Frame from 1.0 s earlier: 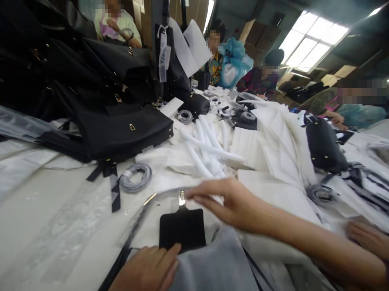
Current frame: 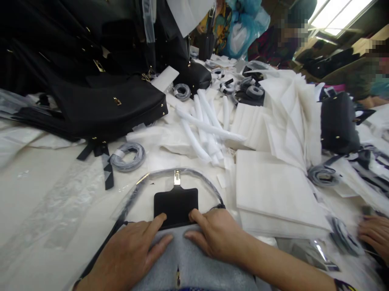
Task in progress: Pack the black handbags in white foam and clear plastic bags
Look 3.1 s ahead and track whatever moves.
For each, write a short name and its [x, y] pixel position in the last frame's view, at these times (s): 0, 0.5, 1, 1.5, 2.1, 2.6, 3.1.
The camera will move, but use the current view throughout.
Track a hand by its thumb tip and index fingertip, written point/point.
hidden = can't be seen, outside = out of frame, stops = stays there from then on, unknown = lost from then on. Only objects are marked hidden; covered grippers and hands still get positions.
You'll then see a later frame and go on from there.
black handbag with gold clasp: [177, 242] [177, 244] [178, 247] [178, 247] [178, 234] [178, 251] [175, 257]
left hand: [169, 238]/[165, 217] [162, 241]/[175, 233] outside/[180, 259] outside/[182, 265] outside/[184, 271] outside/[170, 273] outside
right hand: [188, 234]/[192, 220] [192, 234]/[183, 227] outside/[186, 233] outside/[188, 236] [172, 190]/[170, 184] outside [190, 285]/outside

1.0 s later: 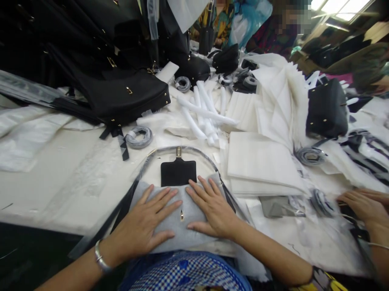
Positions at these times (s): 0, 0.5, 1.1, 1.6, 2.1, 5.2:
black handbag with gold clasp: [181, 202] [181, 202] [180, 197] [180, 211] [178, 217] [176, 210]
left hand: [171, 233]/[182, 205] [173, 240]/[183, 209] [174, 244]/[184, 212] [174, 247]/[174, 214] [165, 252]/[184, 248] unknown
right hand: [189, 231]/[186, 191] [187, 226]/[188, 193] [175, 158]/[174, 155] [191, 226]/[176, 226] [189, 222]/[176, 223] unknown

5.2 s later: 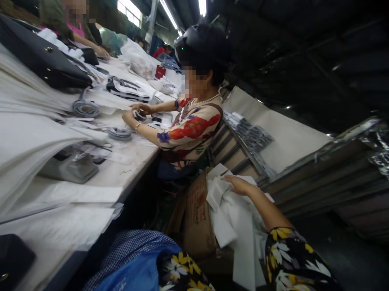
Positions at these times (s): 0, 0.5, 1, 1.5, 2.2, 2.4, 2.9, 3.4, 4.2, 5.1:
rectangular white foam pad: hidden [231, 183] [125, 253] hidden hidden hidden hidden hidden hidden hidden
right hand: [232, 191]/[222, 180] [229, 187]/[224, 170] [127, 245]/[118, 213] unknown

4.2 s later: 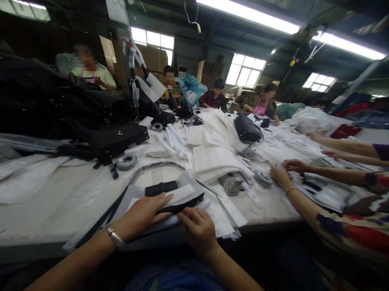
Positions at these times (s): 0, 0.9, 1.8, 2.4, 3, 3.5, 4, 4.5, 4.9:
black handbag with gold clasp: [159, 204] [160, 204] [156, 202] [147, 199] [145, 198] [156, 199] [153, 203] stops
thin translucent wrapping sheet: [155, 205] [157, 211] [145, 206] [136, 205] [134, 202] [153, 203] [150, 208] stops
rectangular white foam pad: [163, 202] [160, 206] [147, 201] [138, 200] [138, 198] [156, 202] [153, 207] stops
white foam tube: [167, 222] [143, 239] hidden hidden hidden [114, 242] stops
clear plastic strip: hidden hidden [218, 207] [208, 200] [178, 212] [168, 223] [162, 176] [170, 159] [177, 185]
left hand: [168, 214]/[173, 196] [160, 220]/[178, 204] [161, 217]/[165, 198] [154, 208]/[156, 189] [155, 208]/[157, 189] [160, 216]/[175, 202] [156, 227]/[174, 213] [155, 226]/[174, 211] [156, 219]/[173, 205]
right hand: [187, 218]/[178, 214] [198, 219]/[190, 213] [191, 218]/[189, 209] [204, 197]/[201, 197] [170, 212]/[167, 196] [185, 211]/[179, 211] [166, 175]/[170, 172] [167, 165]/[169, 166] [185, 190]/[171, 188]

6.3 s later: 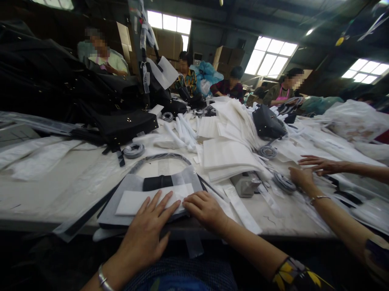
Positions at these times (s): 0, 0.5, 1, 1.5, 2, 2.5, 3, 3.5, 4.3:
clear plastic strip: [190, 218] [193, 223] [190, 210] [190, 210] [192, 237] [188, 252] [186, 201] [188, 194] [187, 196]
left hand: [166, 224]/[180, 202] [180, 213]/[187, 201] [180, 214]/[189, 201] [180, 215]/[189, 201] [178, 213]/[190, 202] [179, 212]/[190, 202] [178, 212]/[183, 207] [174, 216]/[187, 204] [176, 217]/[188, 206]
right hand: [187, 209]/[183, 205] [186, 208]/[188, 204] [180, 182]/[178, 180] [191, 184]/[182, 181] [195, 247]/[186, 242] [197, 262]/[184, 262] [185, 192]/[181, 192] [183, 188]/[184, 181] [244, 164]/[243, 167]

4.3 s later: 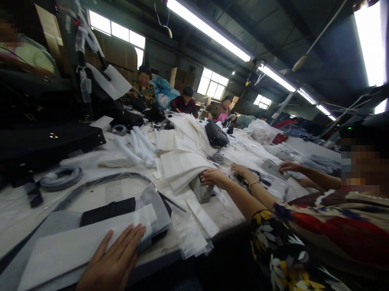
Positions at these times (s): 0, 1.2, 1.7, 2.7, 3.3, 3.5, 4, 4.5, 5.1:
black handbag with gold clasp: [100, 233] [100, 233] [100, 233] [100, 233] [100, 233] [100, 233] [106, 232] [86, 230] [87, 219]
thin translucent wrapping sheet: [88, 245] [88, 245] [88, 245] [88, 245] [88, 245] [88, 245] [105, 237] [87, 233] [84, 220]
rectangular white foam pad: [91, 247] [91, 247] [91, 247] [91, 247] [91, 247] [91, 247] [107, 234] [95, 225] [87, 213]
clear plastic strip: [145, 220] [146, 220] [143, 220] [144, 221] [140, 221] [142, 218] [143, 221] [135, 205] [132, 187]
left hand: [131, 252]/[145, 232] [131, 255]/[145, 231] [133, 248]/[144, 230] [130, 247]/[144, 232] [129, 246]/[145, 230] [111, 259]/[126, 233] outside/[76, 259] outside/[59, 263] [56, 278]/[48, 247]
right hand: [200, 172]/[200, 175] [213, 197]/[215, 200] [158, 233]/[160, 231] [139, 214]/[139, 199] [134, 214]/[131, 202] [136, 224]/[132, 210] [125, 265]/[129, 275] [95, 289]/[104, 282] [172, 213]/[169, 213]

